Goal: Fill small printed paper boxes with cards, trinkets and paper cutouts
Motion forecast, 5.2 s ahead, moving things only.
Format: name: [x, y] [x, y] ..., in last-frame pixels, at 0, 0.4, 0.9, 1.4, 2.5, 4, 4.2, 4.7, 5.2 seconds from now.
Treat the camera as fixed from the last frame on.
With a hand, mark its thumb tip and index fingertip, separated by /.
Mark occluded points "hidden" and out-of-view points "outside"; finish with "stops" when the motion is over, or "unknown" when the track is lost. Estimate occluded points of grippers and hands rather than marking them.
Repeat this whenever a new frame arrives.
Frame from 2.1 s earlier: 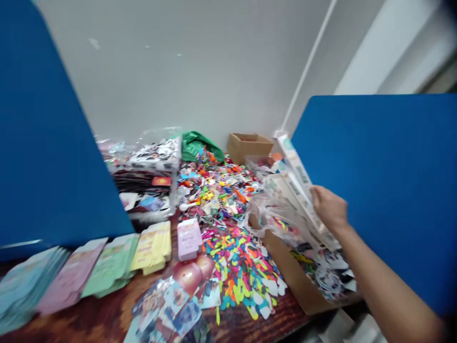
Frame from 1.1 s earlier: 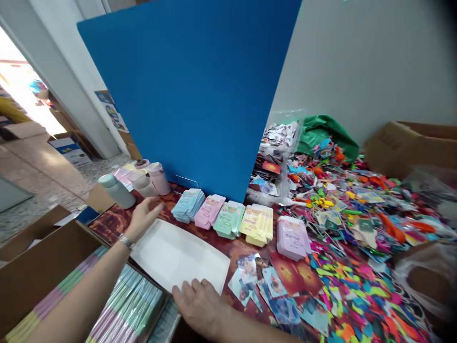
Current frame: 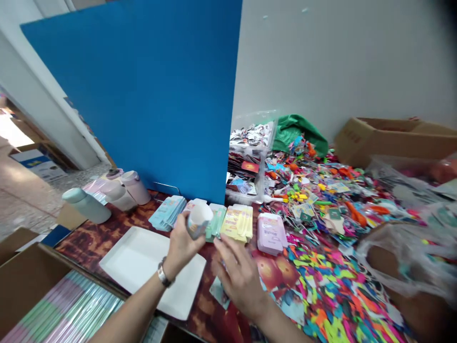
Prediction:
small light blue printed paper box: [199, 221] [243, 258] [245, 265] [247, 272] [246, 272] [261, 283] [253, 282] [265, 297] [277, 318]
red card: [284, 272] [284, 272] [284, 272] [284, 272] [267, 271] [278, 282] [260, 276] [272, 295] [285, 319]
left hand: [203, 230]/[191, 212] [239, 268]/[241, 246] [241, 275]/[239, 239] [242, 277]/[243, 238] [254, 287]/[240, 249] [255, 294]/[250, 261] [254, 292]/[249, 257] [261, 309]/[262, 273] [268, 330]/[273, 291]
right hand: [218, 261]/[212, 242] [254, 265]/[247, 249] [256, 265]/[247, 258] [255, 271]/[249, 249] [273, 281]/[273, 265] [278, 306]/[271, 279] [316, 289]/[308, 267] [309, 266]/[304, 253] [336, 276]/[329, 259]

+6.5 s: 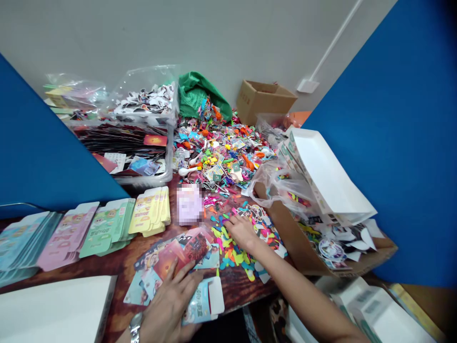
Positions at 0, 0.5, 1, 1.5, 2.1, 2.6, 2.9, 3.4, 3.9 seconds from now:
small light blue printed paper box: [202, 300] [199, 301] [211, 286] [208, 289] [203, 297] [208, 291] [212, 293] [220, 294] [218, 294]
red card: hidden hidden hidden hidden hidden [214, 288] [219, 291] [227, 291] [223, 291]
heap of small neon balloons: [243, 243] [243, 243] [243, 243] [243, 243] [244, 232] [248, 240] [249, 241] [251, 241] [246, 244]
left hand: [195, 318]/[210, 274] [192, 320]/[205, 277] [204, 305]/[215, 266] [201, 305]/[213, 266] [194, 320]/[209, 273] [203, 315]/[210, 269] [207, 320]/[216, 270] [219, 327]/[222, 269] [219, 323]/[221, 266]
right hand: [230, 227]/[225, 226] [228, 210]/[225, 206] [240, 220]/[237, 217] [232, 203]/[231, 202] [230, 268]/[221, 268] [209, 215]/[204, 210] [212, 223]/[208, 219] [214, 221]/[208, 216] [230, 215]/[226, 211]

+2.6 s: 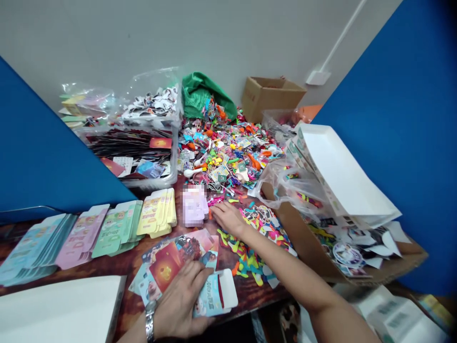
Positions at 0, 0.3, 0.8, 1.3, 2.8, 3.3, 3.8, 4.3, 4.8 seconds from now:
small light blue printed paper box: [214, 294] [218, 297] [227, 298] [224, 298] [224, 290] [226, 288] [223, 268] [221, 225] [219, 223]
red card: [221, 292] [225, 295] [234, 296] [229, 296] [227, 289] [227, 288] [224, 269] hidden hidden
left hand: [210, 319]/[217, 273] [213, 324]/[222, 274] [226, 332]/[229, 273] [226, 329]/[227, 270] [221, 305]/[222, 267] [219, 304]/[221, 267] [216, 284]/[218, 256] [219, 240]/[219, 212] [218, 235]/[218, 211]
right hand: [215, 216]/[210, 211] [219, 225]/[214, 220] [220, 223]/[214, 218] [236, 216]/[232, 212] [247, 210]/[246, 208] [231, 178]/[228, 170] [215, 176]/[208, 172] [213, 209]/[210, 207] [211, 177]/[206, 178]

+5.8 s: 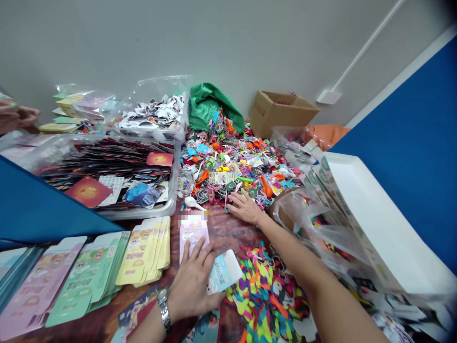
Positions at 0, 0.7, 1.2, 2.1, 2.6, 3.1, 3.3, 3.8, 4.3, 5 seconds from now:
small light blue printed paper box: [223, 272] [222, 275] [220, 274] [221, 275] [221, 275] [225, 263] [222, 274] stops
miniature banknote packet: hidden hidden hidden [215, 175] [215, 175] [215, 175] [215, 175] [215, 175] [215, 175] [201, 179]
left hand: [223, 295]/[220, 258] [225, 298]/[222, 255] [224, 296]/[222, 255] [223, 296]/[221, 258] [225, 299]/[223, 257] [209, 260]/[217, 255] [216, 283]/[221, 256] [221, 297]/[222, 255] [223, 297]/[220, 256] [213, 272]/[221, 255]
right hand: [233, 211]/[227, 208] [216, 194]/[214, 192] [203, 206]/[194, 207] [250, 228]/[250, 220] [242, 225]/[235, 223] [271, 117]/[271, 117] [245, 188]/[242, 188] [231, 206]/[222, 199] [219, 179]/[212, 168] [213, 170]/[212, 168]

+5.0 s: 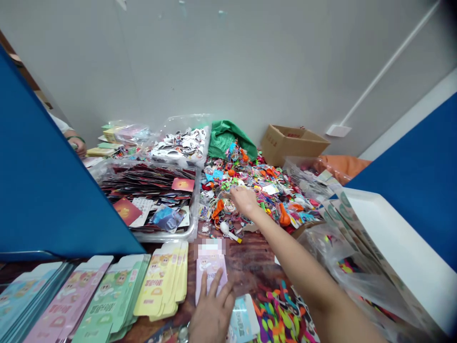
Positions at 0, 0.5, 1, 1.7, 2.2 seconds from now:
miniature banknote packet: [218, 205] [208, 207] [214, 210] [222, 213] [234, 242]
left hand: [232, 313]/[239, 294] [235, 316]/[239, 295] outside/[239, 297] outside/[238, 298] outside/[237, 297]
right hand: [230, 197]/[228, 195] [210, 209]/[209, 201] [231, 194]/[227, 196] [222, 209]/[222, 209] [234, 236]/[229, 226]

